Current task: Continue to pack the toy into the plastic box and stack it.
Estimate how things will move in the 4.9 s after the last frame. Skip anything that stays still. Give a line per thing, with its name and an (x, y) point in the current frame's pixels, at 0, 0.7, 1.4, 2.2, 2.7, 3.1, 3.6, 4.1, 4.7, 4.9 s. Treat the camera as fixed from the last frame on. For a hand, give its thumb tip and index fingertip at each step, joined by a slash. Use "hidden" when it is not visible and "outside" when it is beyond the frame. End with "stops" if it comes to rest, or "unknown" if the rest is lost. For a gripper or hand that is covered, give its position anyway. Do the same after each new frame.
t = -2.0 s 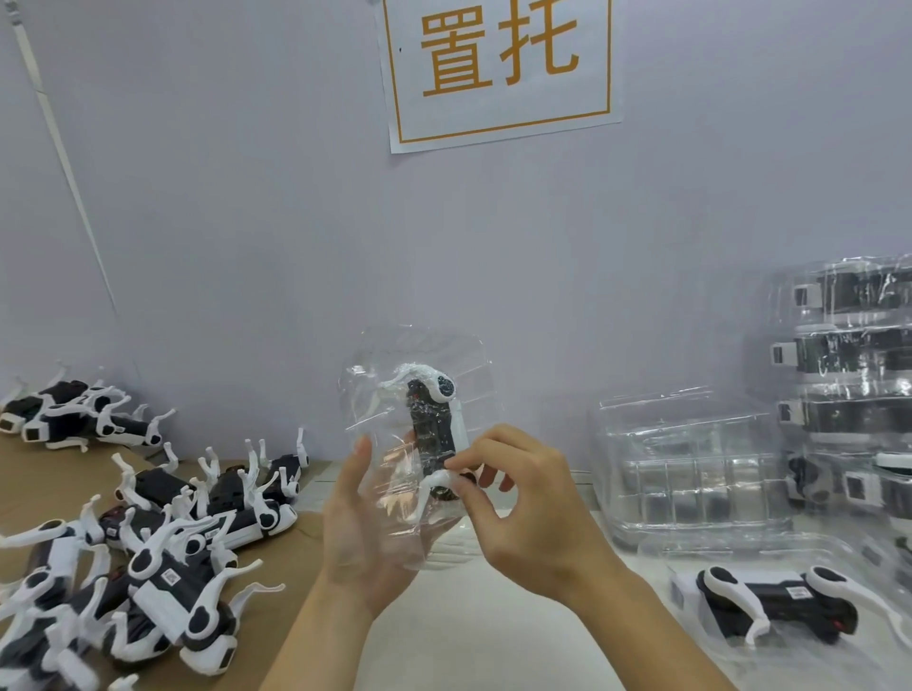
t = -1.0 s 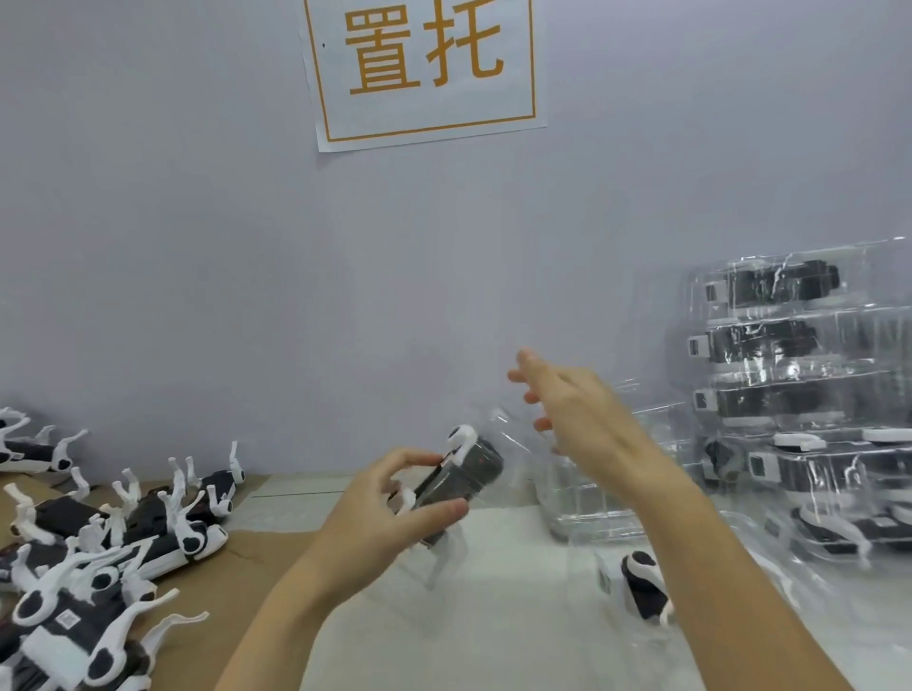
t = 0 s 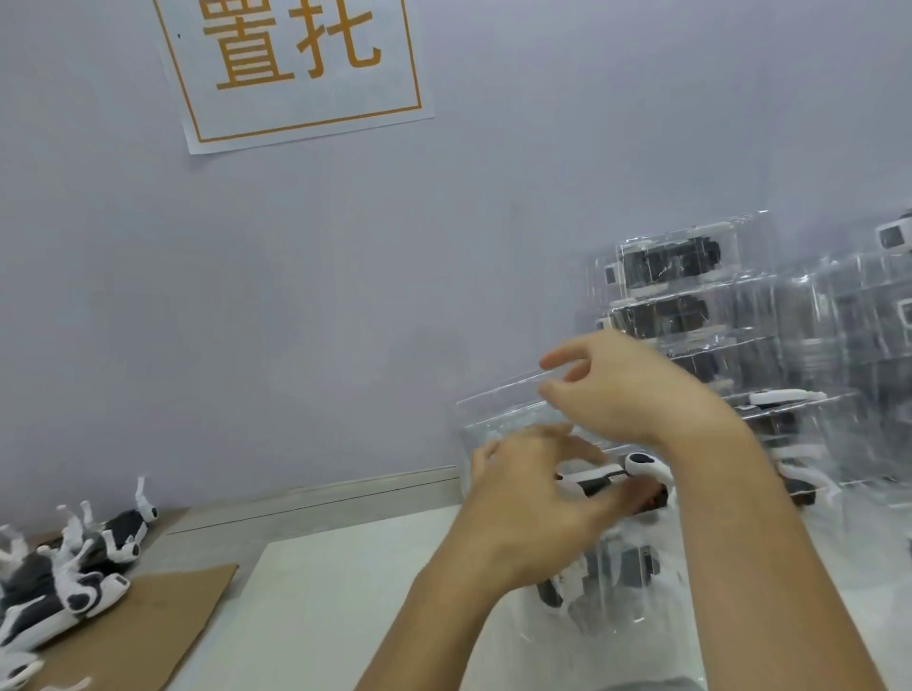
black and white toy robot dog: (613, 482) (571, 489) (571, 489) (592, 490) (614, 498) (600, 496) (615, 484) stops
black and white toy robot dog: hidden hidden hidden (79, 574) (105, 501) (186, 439) (327, 436) (369, 466) (320, 555) (328, 574)
clear plastic packing tray: hidden (524, 403) (448, 474) (288, 625) (288, 625) (288, 625) (288, 625) (288, 625) (288, 625) (295, 649)
left hand: (657, 475)/(632, 464) (474, 403)/(480, 401) unknown
right hand: (538, 381)/(530, 362) (544, 444)/(524, 422) unknown

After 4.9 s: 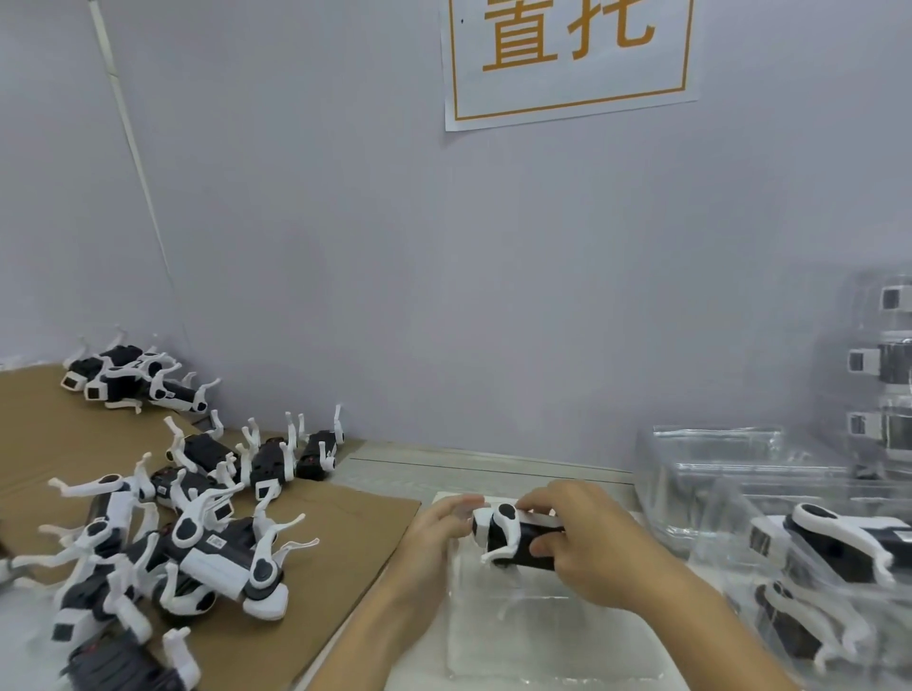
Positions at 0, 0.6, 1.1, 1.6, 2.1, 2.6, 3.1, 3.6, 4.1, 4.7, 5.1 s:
black and white toy robot dog: (523, 539) (526, 562) (543, 563) (540, 565) (552, 565) (534, 524) (501, 385) (473, 377) (477, 384) (437, 377) (458, 391)
clear plastic packing tray: (534, 598) (542, 603) (544, 597) (546, 593) (563, 592) (545, 540) (510, 392) (496, 396) (464, 393) (421, 389) (444, 395)
left hand: (474, 536)/(490, 510) (481, 548)/(491, 517) (478, 547)/(491, 516) (482, 507)/(495, 484) (598, 605)/(552, 555) (571, 587)/(534, 505) (540, 461)/(488, 389) (502, 393)/(470, 378) (380, 368)/(466, 369) (350, 379)/(436, 393) (369, 379)/(447, 384)
right hand: (534, 539)/(511, 520) (492, 532)/(487, 526) (581, 540)/(554, 521) (607, 542)/(580, 533) (585, 537)/(570, 525) (590, 438)/(583, 429) (595, 383)/(585, 346) (667, 358)/(629, 336) (559, 386)/(551, 341) (477, 441)/(456, 435) (492, 430)/(476, 401)

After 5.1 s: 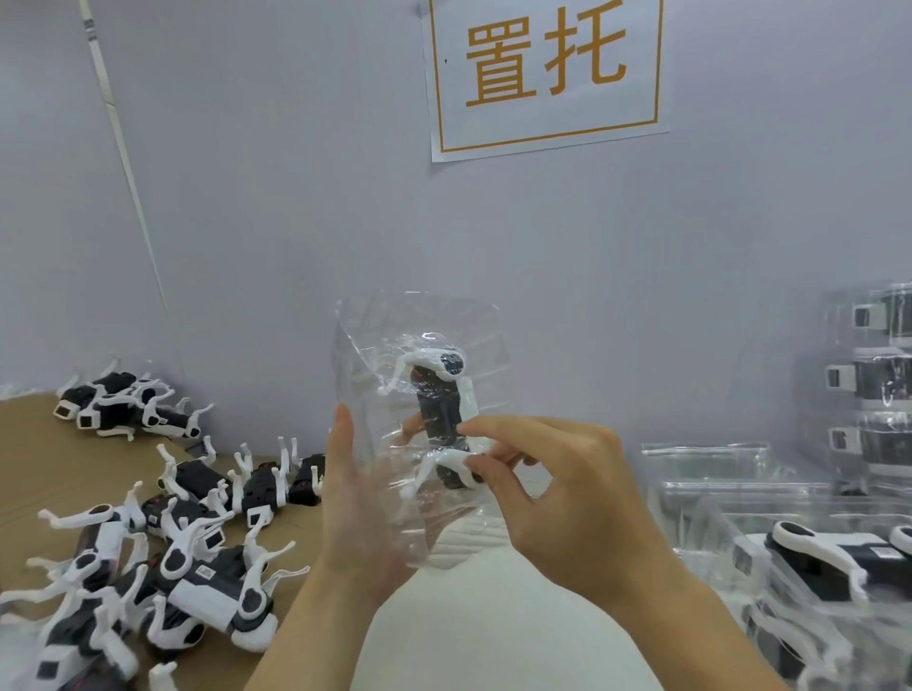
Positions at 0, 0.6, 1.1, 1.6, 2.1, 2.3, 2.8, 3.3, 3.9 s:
black and white toy robot dog: (442, 417) (515, 468) (536, 453) (641, 398) outside outside (908, 470) (889, 474) (862, 470)
clear plastic packing tray: (425, 425) (501, 478) (551, 458) (644, 418) outside outside outside (893, 494) (878, 488)
left hand: (354, 408)/(433, 409) (463, 426)/(504, 451) (598, 535)/(546, 440) (628, 506)/(595, 396) outside/(891, 376) outside/(908, 442) outside/(861, 431) outside/(892, 453) outside/(833, 415)
right hand: (475, 456)/(458, 428) (537, 407)/(531, 407) (576, 398)/(590, 388) (721, 332)/(699, 374) outside outside outside (911, 249)/(880, 254) (880, 278)/(879, 297)

